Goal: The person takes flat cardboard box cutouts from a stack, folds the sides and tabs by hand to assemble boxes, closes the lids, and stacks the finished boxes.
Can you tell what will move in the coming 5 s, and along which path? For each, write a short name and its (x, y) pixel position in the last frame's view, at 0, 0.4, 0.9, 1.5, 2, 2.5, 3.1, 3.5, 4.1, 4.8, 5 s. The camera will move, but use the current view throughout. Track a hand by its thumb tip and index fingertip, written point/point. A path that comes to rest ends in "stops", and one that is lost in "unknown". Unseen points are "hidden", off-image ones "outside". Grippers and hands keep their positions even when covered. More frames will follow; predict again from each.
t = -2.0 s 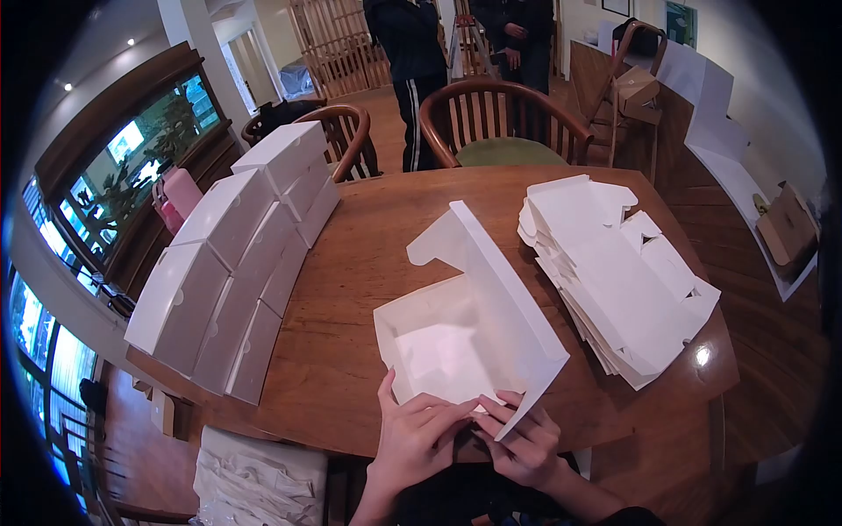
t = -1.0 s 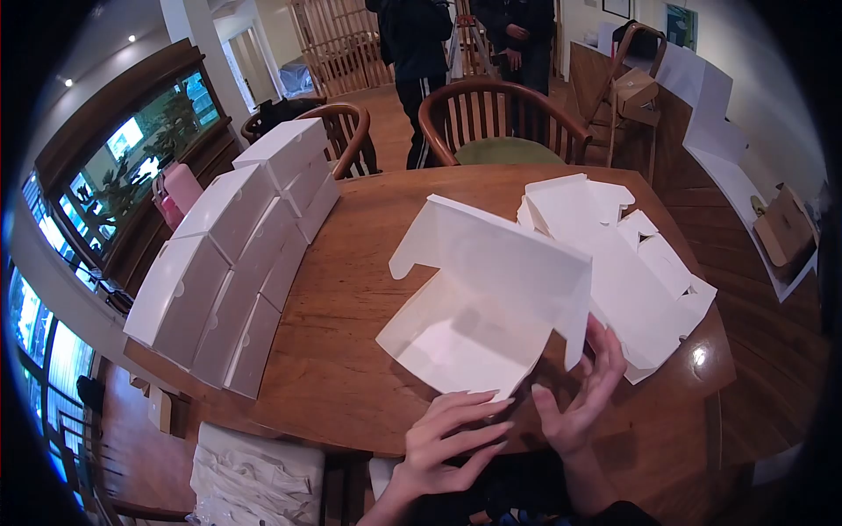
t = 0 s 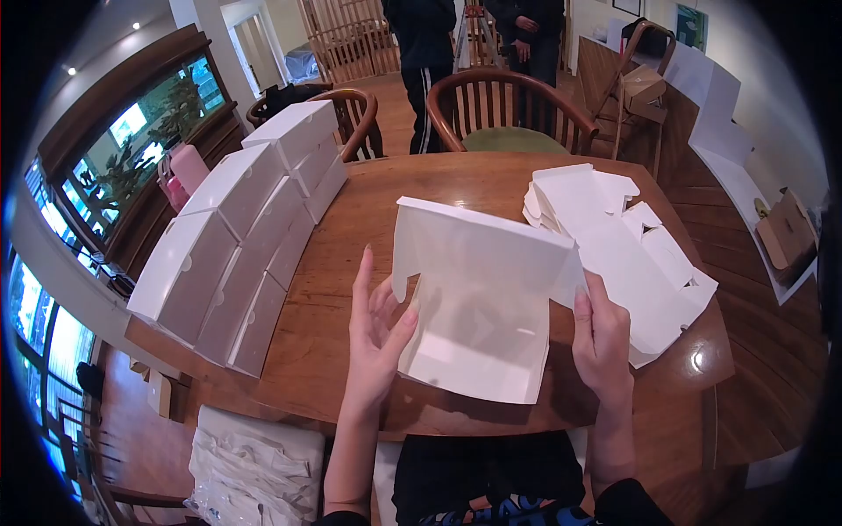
white cardboard box with lid: (482, 309) (470, 333) (491, 340) (491, 344) (488, 345) (490, 350) (488, 355) (482, 350) (486, 343) (493, 341) (495, 340)
left hand: (419, 307)/(365, 250) (404, 318)/(396, 271) (414, 334)/(410, 334) (419, 361)/(416, 334) (417, 363)/(407, 317) (423, 378)/(420, 336) (457, 412)/(432, 344) (444, 401)/(428, 347) (444, 396)/(446, 359) (427, 388)/(431, 342) (433, 389)/(423, 336)
right hand: (578, 291)/(574, 265) (566, 344)/(555, 312) (566, 338)/(561, 319) (559, 352)/(558, 340) (556, 341)/(560, 313) (551, 361)/(556, 318) (556, 379)/(553, 324) (562, 398)/(548, 348) (546, 385)/(536, 352) (533, 394)/(535, 353) (535, 390)/(536, 350)

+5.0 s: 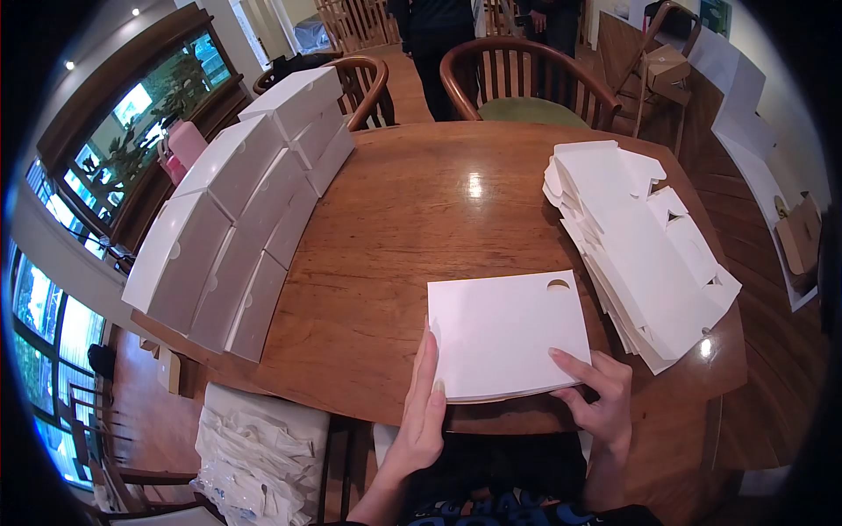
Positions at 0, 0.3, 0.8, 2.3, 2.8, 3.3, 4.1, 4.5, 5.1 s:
white cardboard box with lid: (508, 335) (507, 334) (493, 342) (374, 167) (366, 151) stops
left hand: (436, 388)/(428, 328) (440, 381)/(451, 341) (468, 429)/(452, 323) (387, 198)/(342, 159) (382, 178)/(349, 155) (344, 78)/(306, 49) (304, 96)/(281, 74) (300, 103)/(272, 91) (531, 95)/(508, 92)
right hand: (546, 390)/(552, 348) (547, 385)/(553, 348) (552, 374)/(545, 345) (530, 379)/(555, 320) (526, 385)/(540, 329) (526, 384)/(540, 329) (529, 379)/(538, 335) stops

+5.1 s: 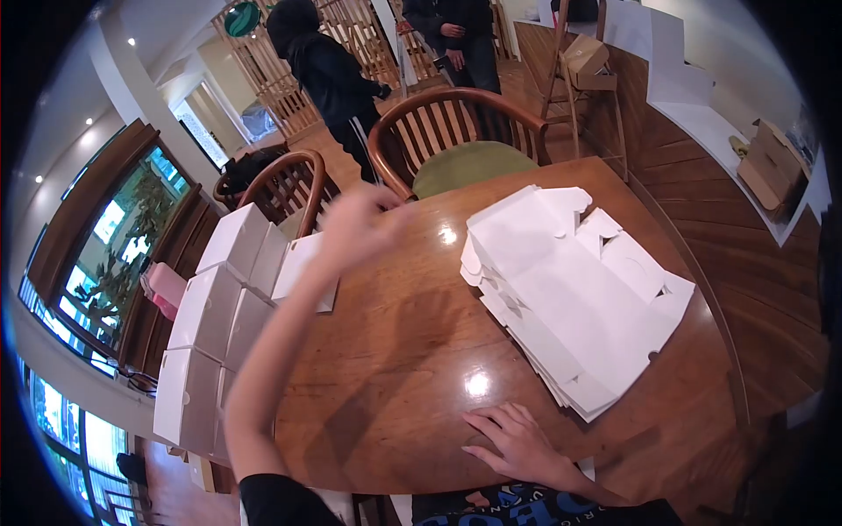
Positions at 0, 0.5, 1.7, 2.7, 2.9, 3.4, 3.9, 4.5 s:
white cardboard box cutout: (579, 289) (584, 292) (410, 367) (425, 381) (418, 390) (421, 392) (416, 402) (393, 392)
left hand: (409, 207)/(394, 205) (494, 257)/(479, 283) (300, 351)/(319, 349) (312, 464)/(310, 443) (348, 494)/(326, 463) (378, 499)/(366, 459) (409, 495)/(419, 470) (387, 437)/(380, 430)
right hand: (469, 446)/(465, 410) (467, 456)/(463, 426) (492, 447)/(489, 429) (521, 440)/(525, 444) (538, 426)/(541, 427) (524, 425)/(526, 404) (520, 437)/(503, 424) (511, 436)/(522, 409)

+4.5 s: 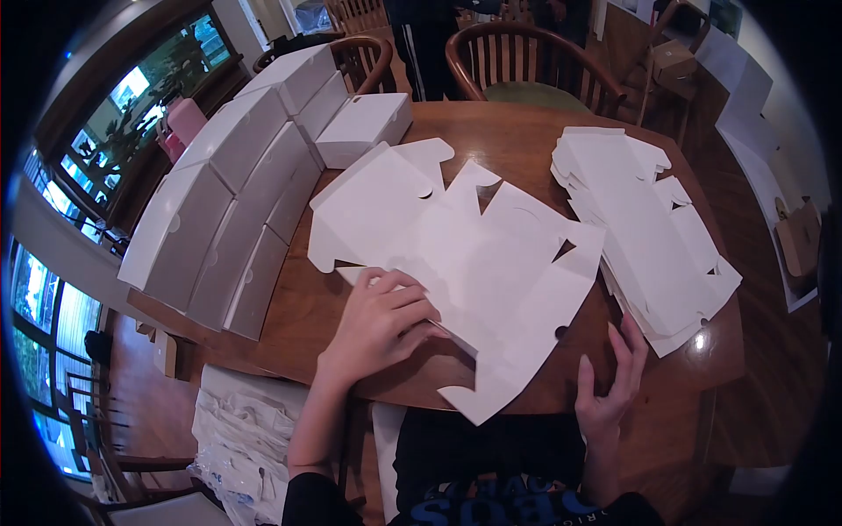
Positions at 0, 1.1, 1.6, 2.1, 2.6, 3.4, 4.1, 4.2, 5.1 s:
white cardboard box cutout: (460, 270) (459, 277) (462, 280) (464, 280) (459, 277) (449, 285) (440, 292) (442, 292) (458, 282)
left hand: (436, 327)/(432, 315) (483, 358)/(492, 348) (493, 355)/(505, 346) (495, 357)/(508, 348) (492, 367)/(499, 359) (469, 369)/(484, 357) (445, 402)/(434, 364) (409, 380)/(411, 360) (449, 371)/(447, 368)
right hand: (583, 356)/(610, 322) (530, 367)/(522, 349) (546, 374)/(535, 347) (534, 376)/(519, 354) (526, 362)/(525, 356) (549, 366)/(535, 359) (538, 359)/(528, 354) (537, 359)/(527, 355) (529, 367)/(512, 362)

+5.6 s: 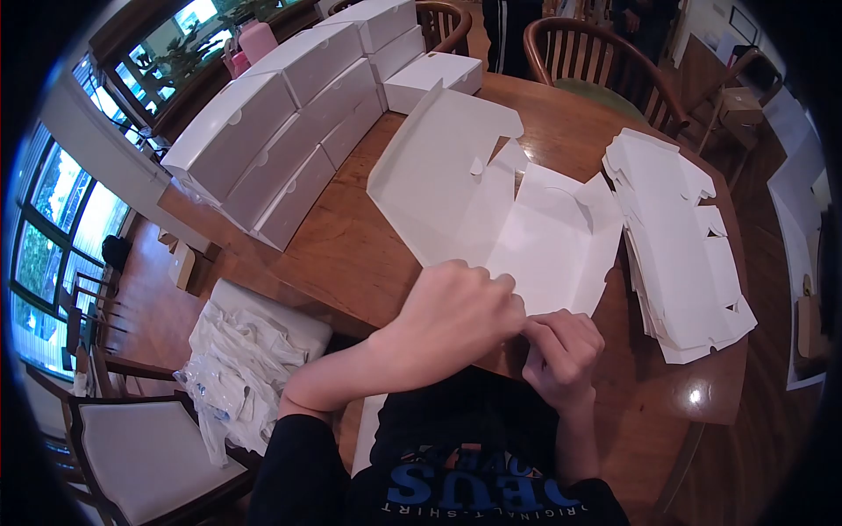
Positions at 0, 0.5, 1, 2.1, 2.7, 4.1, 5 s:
white cardboard box cutout: (507, 224) (509, 224) (503, 234) (544, 229) (512, 229) stops
left hand: (485, 314)/(481, 312) (500, 320)/(489, 323) (463, 332)/(459, 328) (505, 340)/(508, 309) (403, 302)/(340, 246) (321, 324)/(299, 273) (360, 304)/(353, 245)
right hand: (537, 337)/(526, 324) (540, 334)/(531, 319) (532, 350)/(520, 333) (531, 344)/(519, 322) (661, 253)/(520, 202) unknown

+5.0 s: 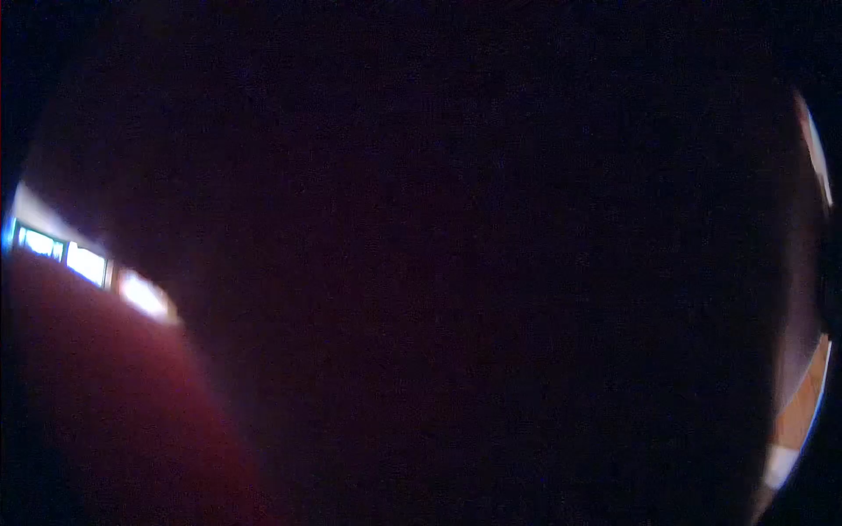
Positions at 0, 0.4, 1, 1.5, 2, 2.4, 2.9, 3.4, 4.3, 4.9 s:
white cardboard box cutout: (472, 149) (472, 149) (422, 165) (425, 175) (434, 181) (440, 189) (431, 187) (417, 179) (429, 172) (420, 179)
left hand: (316, 224)/(300, 174) (542, 259)/(393, 247) (307, 126)/(310, 113) (270, 254)/(220, 239) (448, 256)/(461, 231) (417, 277)/(445, 269) (431, 283)/(453, 269) (431, 270)/(443, 263) (414, 220)/(409, 226) (392, 219)/(384, 235)

